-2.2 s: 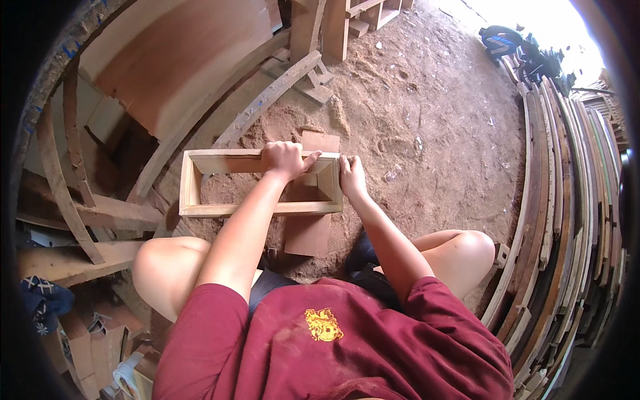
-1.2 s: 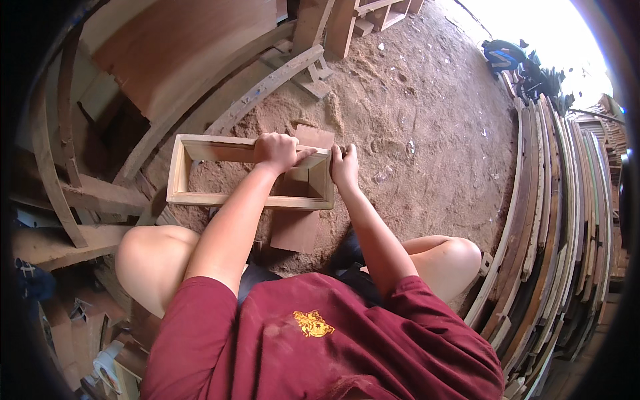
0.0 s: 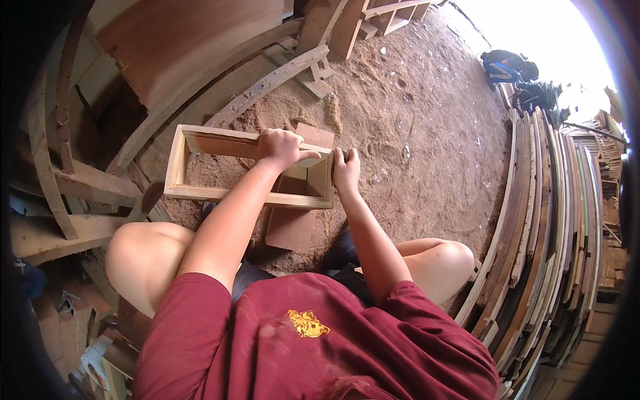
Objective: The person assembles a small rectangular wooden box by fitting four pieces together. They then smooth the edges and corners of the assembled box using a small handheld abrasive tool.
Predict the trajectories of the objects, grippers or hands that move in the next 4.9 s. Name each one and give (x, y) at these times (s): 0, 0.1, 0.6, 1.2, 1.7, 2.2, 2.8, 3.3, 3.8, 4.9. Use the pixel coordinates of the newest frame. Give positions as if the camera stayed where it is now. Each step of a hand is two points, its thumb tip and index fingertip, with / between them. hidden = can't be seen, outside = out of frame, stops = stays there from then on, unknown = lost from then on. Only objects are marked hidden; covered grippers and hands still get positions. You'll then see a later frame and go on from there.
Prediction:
small folded sandpaper piece: (343, 155) (344, 153) (344, 149) (344, 168) (344, 168) (343, 162) (343, 157) (339, 167) (344, 173) (346, 154)
right hand: (338, 149)/(344, 159) (337, 147)/(343, 157) (337, 144)/(343, 152) (336, 158)/(343, 166) (336, 159)/(343, 165) (334, 153)/(338, 163) (339, 148)/(340, 156) (336, 155)/(335, 166) (337, 163)/(343, 165) (337, 149)/(342, 156)

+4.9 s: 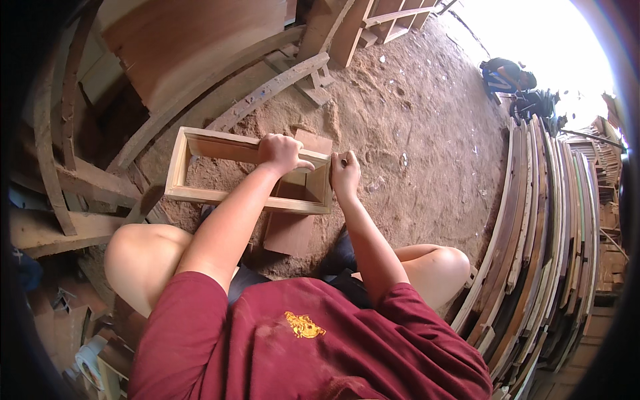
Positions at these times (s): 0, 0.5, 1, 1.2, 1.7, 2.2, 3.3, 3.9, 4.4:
small folded sandpaper piece: (343, 161) (335, 171) (333, 169) (339, 169) (342, 161) (340, 173) (338, 199) (337, 206) (335, 192)
right hand: (335, 156)/(340, 163) (325, 162)/(333, 170) (325, 162)/(331, 171) (330, 160)/(333, 170) (334, 154)/(336, 161) (330, 166)/(336, 176) (329, 194)/(334, 202) (328, 203)/(334, 213) (326, 186)/(331, 191)

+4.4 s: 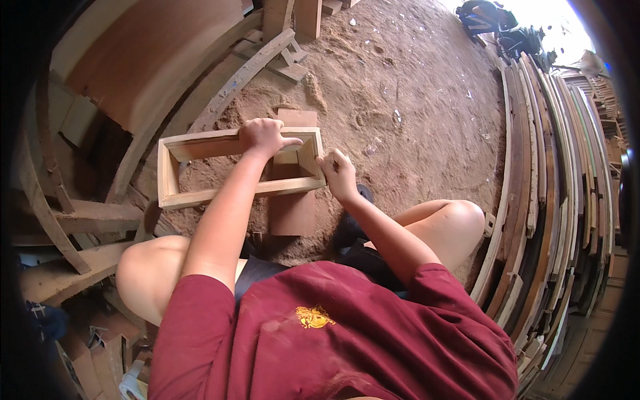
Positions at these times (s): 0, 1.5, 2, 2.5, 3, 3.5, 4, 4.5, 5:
small folded sandpaper piece: (331, 163) (334, 177) (333, 138) (330, 132) (333, 192) (332, 171) (318, 166) (327, 171) (335, 174)
right hand: (320, 159)/(327, 163) (324, 176)/(333, 182) (322, 133)/(330, 140) (320, 126)/(328, 133) (325, 189)/(334, 192) (326, 175)/(331, 172) (316, 170)/(321, 161) (323, 174)/(325, 167) (326, 176)/(333, 167)

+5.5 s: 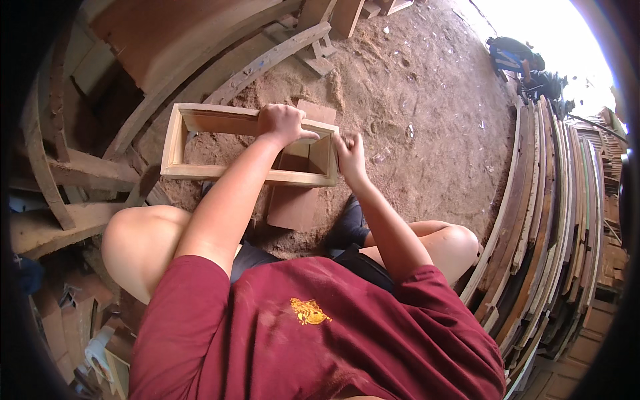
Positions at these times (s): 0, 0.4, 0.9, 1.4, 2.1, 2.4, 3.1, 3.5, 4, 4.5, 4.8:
rectangular wooden box frame: (251, 146) (252, 145) (252, 144) (248, 151) (291, 154) (292, 158) (286, 158) (291, 159) (303, 160) (309, 158) (310, 158)
small folded sandpaper piece: (347, 141) (350, 150) (356, 180) (321, 181) (361, 164) (338, 171) (331, 170) (334, 173) (338, 154) (338, 142) (343, 160)
left hand: (318, 140)/(294, 122) (320, 140)/(296, 122) (314, 134)/(300, 113) (242, 133)/(247, 117) (272, 158)/(258, 158) (283, 150)/(250, 135) (275, 129)/(261, 123) (281, 128)/(262, 123) (287, 132)/(268, 127) stops
right hand: (336, 137)/(342, 135) (339, 141)/(346, 142) (346, 188)/(352, 181) (317, 198)/(315, 168) (365, 136)/(357, 145) (334, 153)/(331, 159) (327, 171)/(335, 162) (330, 173)/(337, 173) (334, 154)/(343, 141) (335, 135)/(346, 126) (339, 154)/(349, 145)

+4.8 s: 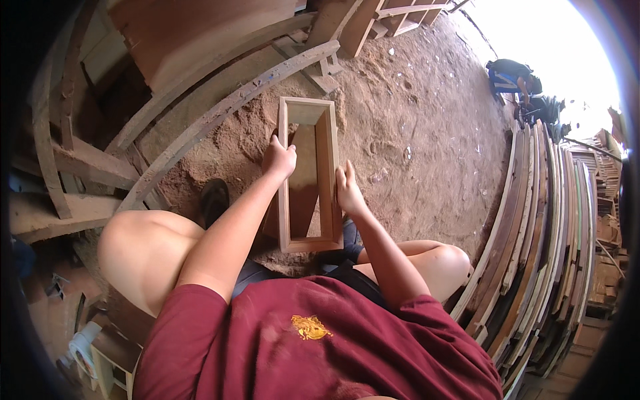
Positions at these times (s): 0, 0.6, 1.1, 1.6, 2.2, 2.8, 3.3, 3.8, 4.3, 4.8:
small folded sandpaper piece: (342, 177) (341, 168) (339, 187) (344, 179) (351, 188) (353, 196) (346, 188) (343, 162) (341, 153) (342, 187)
right hand: (339, 171)/(348, 163) (338, 162)/(348, 154) (336, 185)/(348, 171) (339, 176)/(354, 161) (344, 182)/(348, 184) (358, 176)/(356, 180) (341, 179)/(344, 182) (339, 157)/(346, 159) (339, 144)/(344, 145) (341, 183)/(351, 174)

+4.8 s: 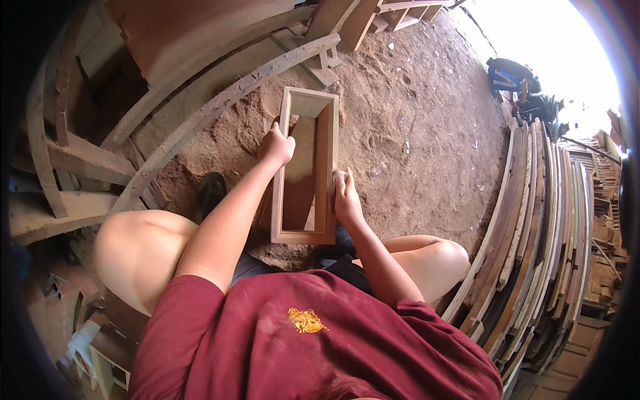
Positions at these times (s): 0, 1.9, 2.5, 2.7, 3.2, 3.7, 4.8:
small folded sandpaper piece: (341, 181) (346, 178) (343, 152) (342, 177) (344, 178) (345, 168) (346, 178)
right hand: (340, 177)/(350, 168) (337, 170)/(341, 174) (334, 148)/(342, 150) (333, 171)/(339, 173) (338, 168)/(341, 173) (337, 161)/(342, 163) (336, 171)/(343, 173)

